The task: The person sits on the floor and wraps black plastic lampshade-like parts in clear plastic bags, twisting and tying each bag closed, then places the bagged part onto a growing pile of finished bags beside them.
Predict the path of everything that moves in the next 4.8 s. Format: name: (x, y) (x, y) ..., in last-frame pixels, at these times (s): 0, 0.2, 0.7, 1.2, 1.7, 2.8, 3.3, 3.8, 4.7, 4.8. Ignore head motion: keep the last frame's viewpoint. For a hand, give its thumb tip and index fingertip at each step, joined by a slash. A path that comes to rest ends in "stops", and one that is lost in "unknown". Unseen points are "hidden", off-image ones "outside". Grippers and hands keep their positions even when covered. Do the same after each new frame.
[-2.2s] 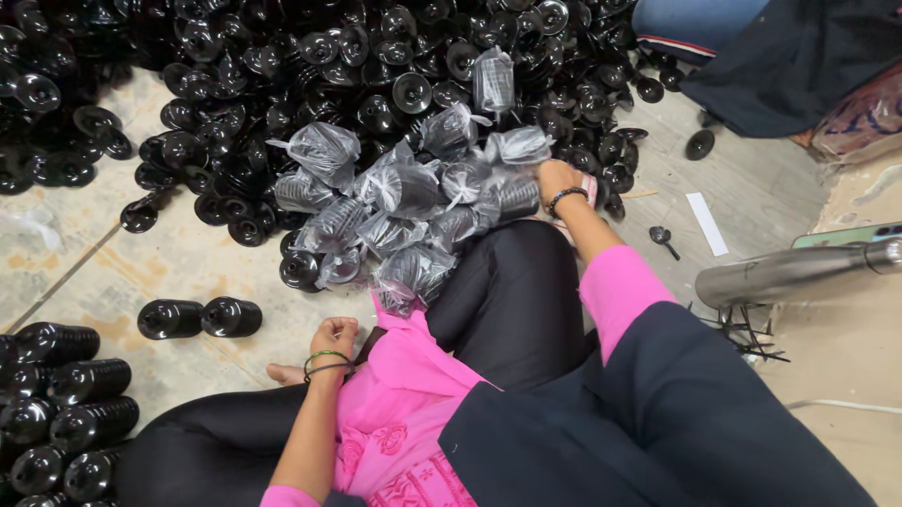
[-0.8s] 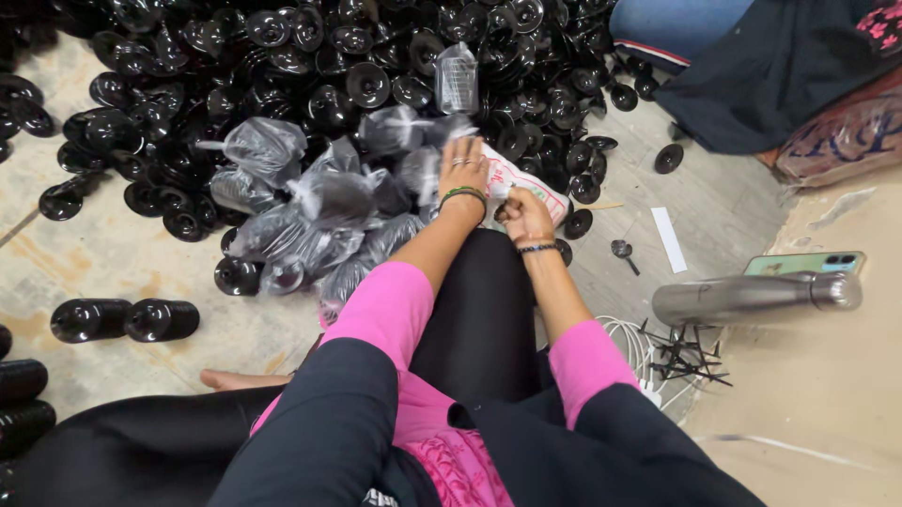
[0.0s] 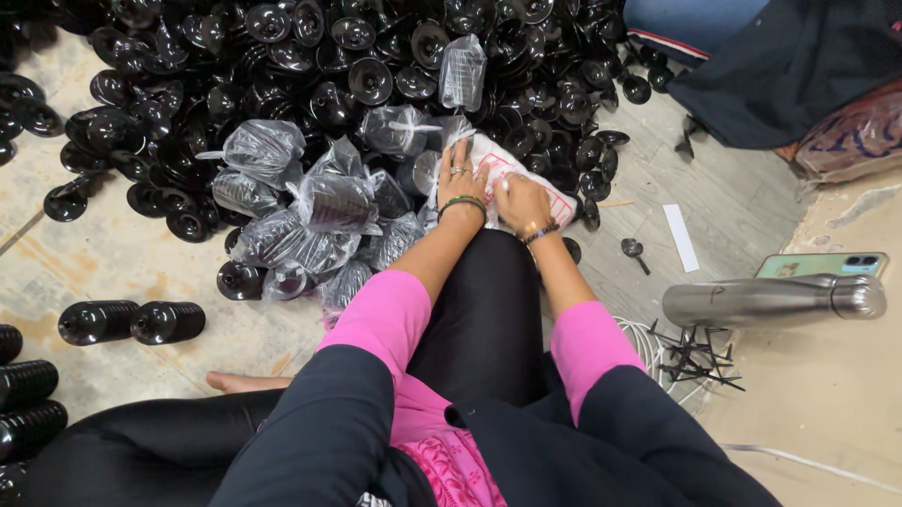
bunch of clear plastic bags: hidden hidden (465, 151) (313, 269) (267, 322) (250, 349) (258, 343) (274, 356) stops
left hand: (481, 187)/(487, 157) (482, 188)/(480, 162) (467, 254)/(458, 193) (259, 244)/(286, 236) (236, 297)/(268, 309) (204, 331)/(226, 316) (222, 327)/(229, 309) (245, 331)/(242, 319) (257, 325)/(250, 326) (262, 327)/(249, 318)
right hand: (494, 179)/(506, 187) (515, 203)/(519, 215) (513, 192)/(502, 179) (349, 244)/(323, 221) (257, 330)/(268, 328) (316, 289)/(301, 277) (266, 306)/(270, 295) (278, 307)/(279, 313) (292, 312)/(289, 312) (289, 314)/(287, 313)

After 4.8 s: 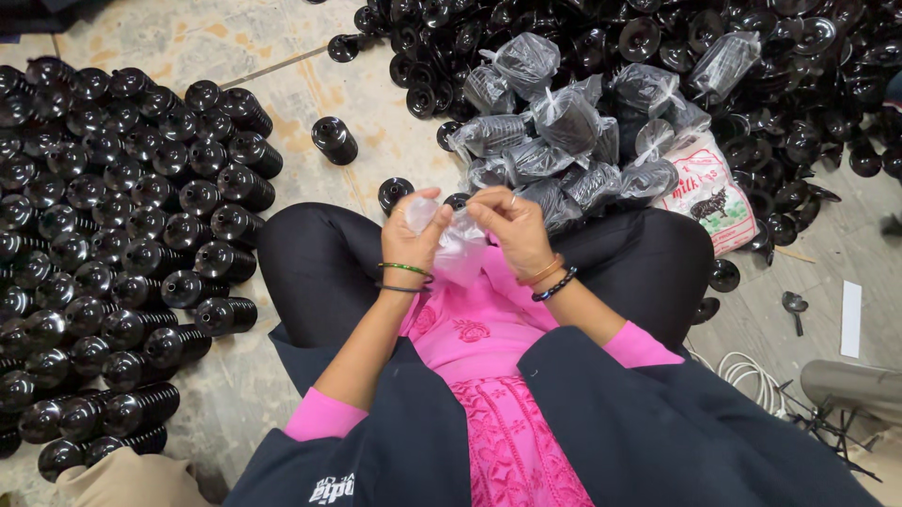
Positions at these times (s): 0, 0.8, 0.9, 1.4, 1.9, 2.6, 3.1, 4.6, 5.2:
bunch of clear plastic bags: (448, 239) (421, 338) (410, 332) (446, 241) (443, 245) (449, 252) (471, 279) (465, 236) (462, 244)
stack of black plastic parts: (457, 203) (457, 203) (457, 203) (457, 203) (464, 203) (461, 212) (473, 212) (491, 235) (496, 251)
left hand: (445, 212)/(436, 201) (431, 316)/(434, 318) (419, 301)/(426, 296) (443, 193)/(432, 197) (437, 189)/(436, 197) (438, 209)/(426, 209) (445, 183)/(459, 181) (483, 215)/(468, 215) (484, 226)/(479, 211)
right hand: (476, 211)/(473, 210) (524, 294)/(520, 299) (522, 285)/(520, 289) (479, 186)/(479, 188) (486, 195)/(486, 208) (477, 219)/(480, 218) (491, 195)/(486, 196) (491, 218)/(496, 218) (495, 226)/(500, 230)

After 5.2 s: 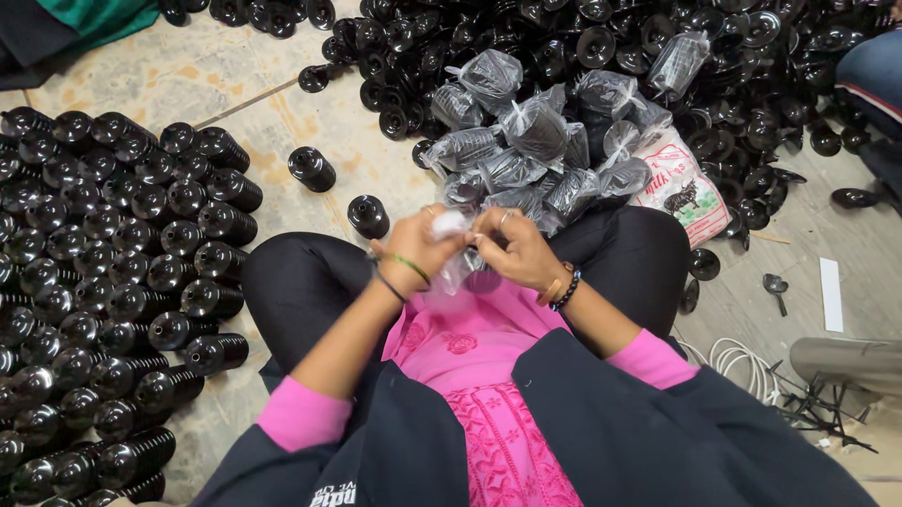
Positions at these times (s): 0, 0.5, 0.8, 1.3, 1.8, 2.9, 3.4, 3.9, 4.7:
bunch of clear plastic bags: (448, 261) (472, 283) (436, 265) (454, 234) (435, 280) (447, 240) (353, 264) (395, 250) (423, 270)
stack of black plastic parts: (479, 268) (480, 238) (471, 218) (474, 269) (479, 262) (474, 226) (562, 82) stops
left hand: (468, 241)/(462, 227) (464, 225)/(462, 218) (447, 221)/(441, 223) (463, 233)/(462, 225) (471, 240)/(469, 227) (447, 220)/(435, 214) (325, 187)/(330, 193) (385, 205)/(389, 200) (420, 218)/(428, 237)
right hand: (478, 240)/(484, 244) (482, 243)/(473, 217) (496, 213)/(494, 210) (484, 233)/(477, 216) (478, 254)/(479, 249) (492, 210)/(500, 212) (389, 220)/(374, 177) (431, 212)/(425, 189) (456, 204)/(457, 216)

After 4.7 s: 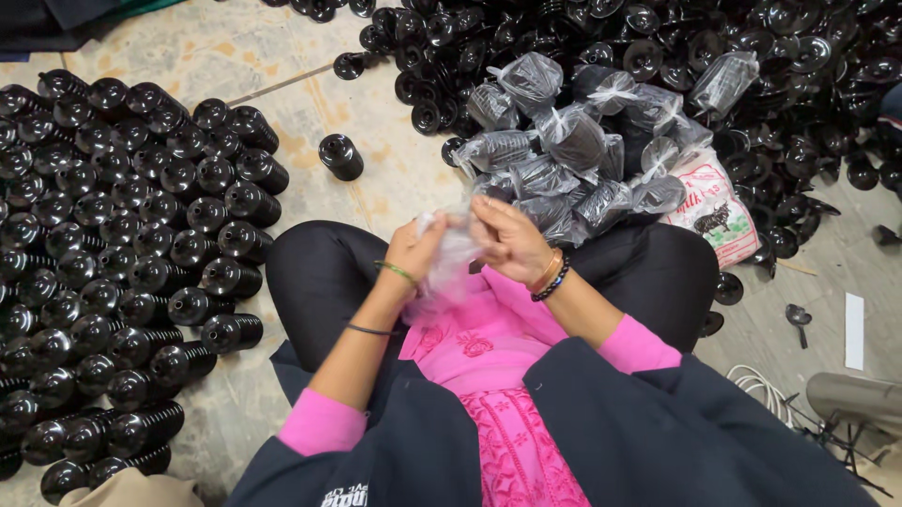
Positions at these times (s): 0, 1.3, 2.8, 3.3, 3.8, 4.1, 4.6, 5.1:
bunch of clear plastic bags: (443, 268) (455, 254) (460, 240) (452, 291) (477, 293) (467, 280) (452, 285) (463, 230)
stack of black plastic parts: hidden (477, 204) (492, 250) (475, 256) (484, 238) (486, 239) (502, 268) (493, 253)
left hand: (443, 216)/(449, 235) (444, 187)/(452, 188) (481, 233)/(463, 240) (479, 231)/(470, 227) (476, 223)/(466, 223) (473, 224)/(460, 226) (490, 235)/(482, 229) (484, 228)/(474, 229)
right hand: (482, 205)/(482, 217) (471, 207)/(469, 206) (489, 237)/(497, 233) (488, 242)/(492, 239) (491, 229)/(489, 218) (501, 216)/(503, 218) (498, 225)/(499, 223) (496, 235)/(496, 228)

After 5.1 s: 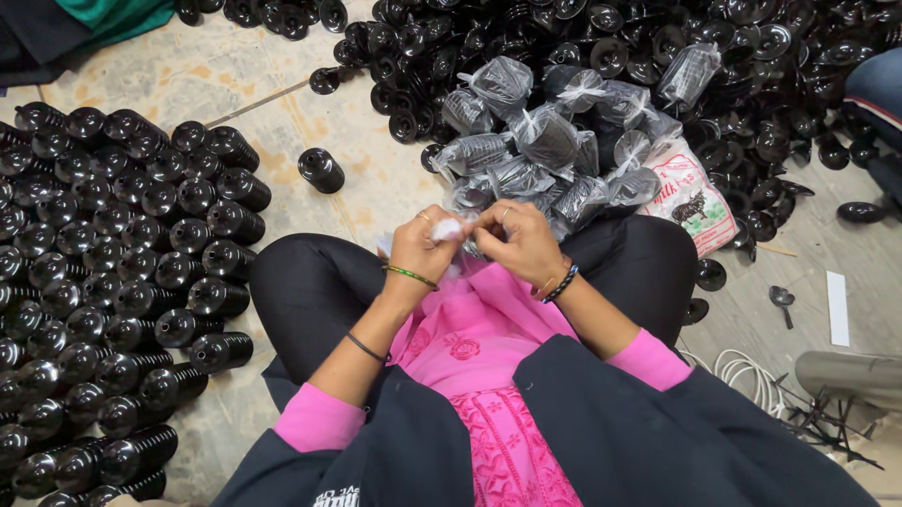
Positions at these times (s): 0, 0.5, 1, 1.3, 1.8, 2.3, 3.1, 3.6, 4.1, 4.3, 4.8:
bunch of clear plastic bags: (444, 234) (450, 240) (454, 290) (451, 271) (365, 258) (361, 242) (427, 246) (429, 246) (433, 280) (418, 344) (400, 274)
stack of black plastic parts: (472, 253) (473, 262) (473, 256) (468, 236) (593, 118) (597, 110) stops
stack of black plastic parts: (320, 170) (320, 170) (320, 170) (320, 170) (320, 170) (410, 202) hidden hidden (415, 210) stops
left hand: (464, 230)/(455, 232) (465, 235)/(456, 230) (455, 226)/(450, 229) (452, 217)/(445, 220) (363, 184)/(356, 181) (426, 219)/(406, 190) (388, 189)/(401, 189) (414, 220)/(407, 223) (413, 217)/(420, 228) (405, 265)/(410, 283) (406, 216)/(409, 212)
right hand: (477, 236)/(476, 229) (476, 236)/(477, 234) (470, 232)/(472, 227) (472, 226)/(482, 226) (578, 86)/(583, 86) (463, 233)/(468, 224) (427, 215)/(433, 193) (444, 203)/(447, 217) (450, 197)/(446, 212) (459, 227)/(453, 233) (445, 227)/(447, 234)

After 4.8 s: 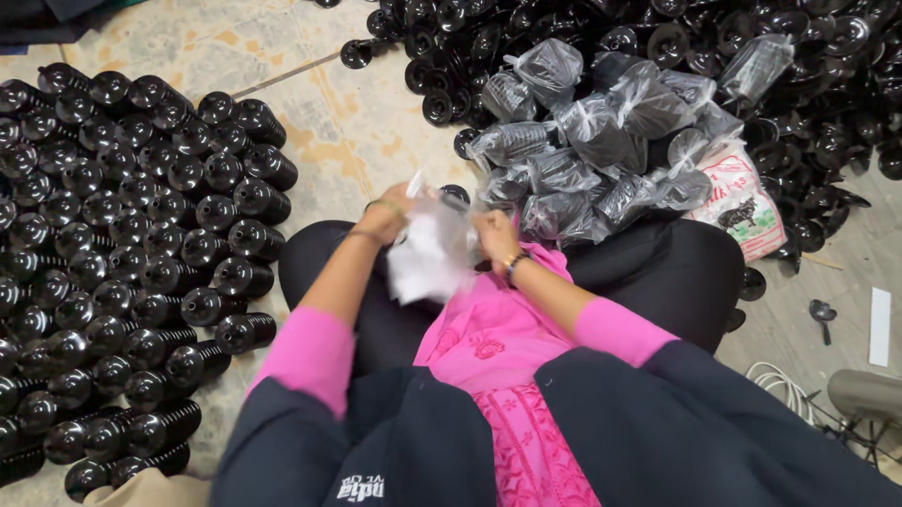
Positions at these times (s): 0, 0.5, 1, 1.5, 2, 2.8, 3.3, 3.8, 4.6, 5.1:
bunch of clear plastic bags: (423, 261) (445, 248) (396, 266) (454, 294) (463, 266) (408, 224) (506, 280) (452, 280) (479, 254) (479, 235)
stack of black plastic parts: (452, 200) (461, 207) (475, 216) (513, 261) (510, 272) (524, 291) (522, 231) (493, 231) (525, 259) (533, 271)
left hand: (432, 201)/(436, 197) (441, 195)/(434, 200) (426, 216)/(424, 217) (487, 208)/(494, 209) (488, 218)/(477, 217) (478, 234)/(477, 225) (483, 206)/(472, 206) (456, 202)/(457, 208) (487, 210)/(473, 213) (487, 225)/(487, 217)
right hand: (470, 214)/(472, 221) (466, 202)/(464, 201) (515, 180)/(518, 183) (507, 194)/(512, 191) (495, 231)/(486, 220) (494, 223)/(499, 222) (498, 217)/(497, 197) (505, 211)/(510, 211) (499, 224)/(505, 216) (505, 216)/(508, 215)

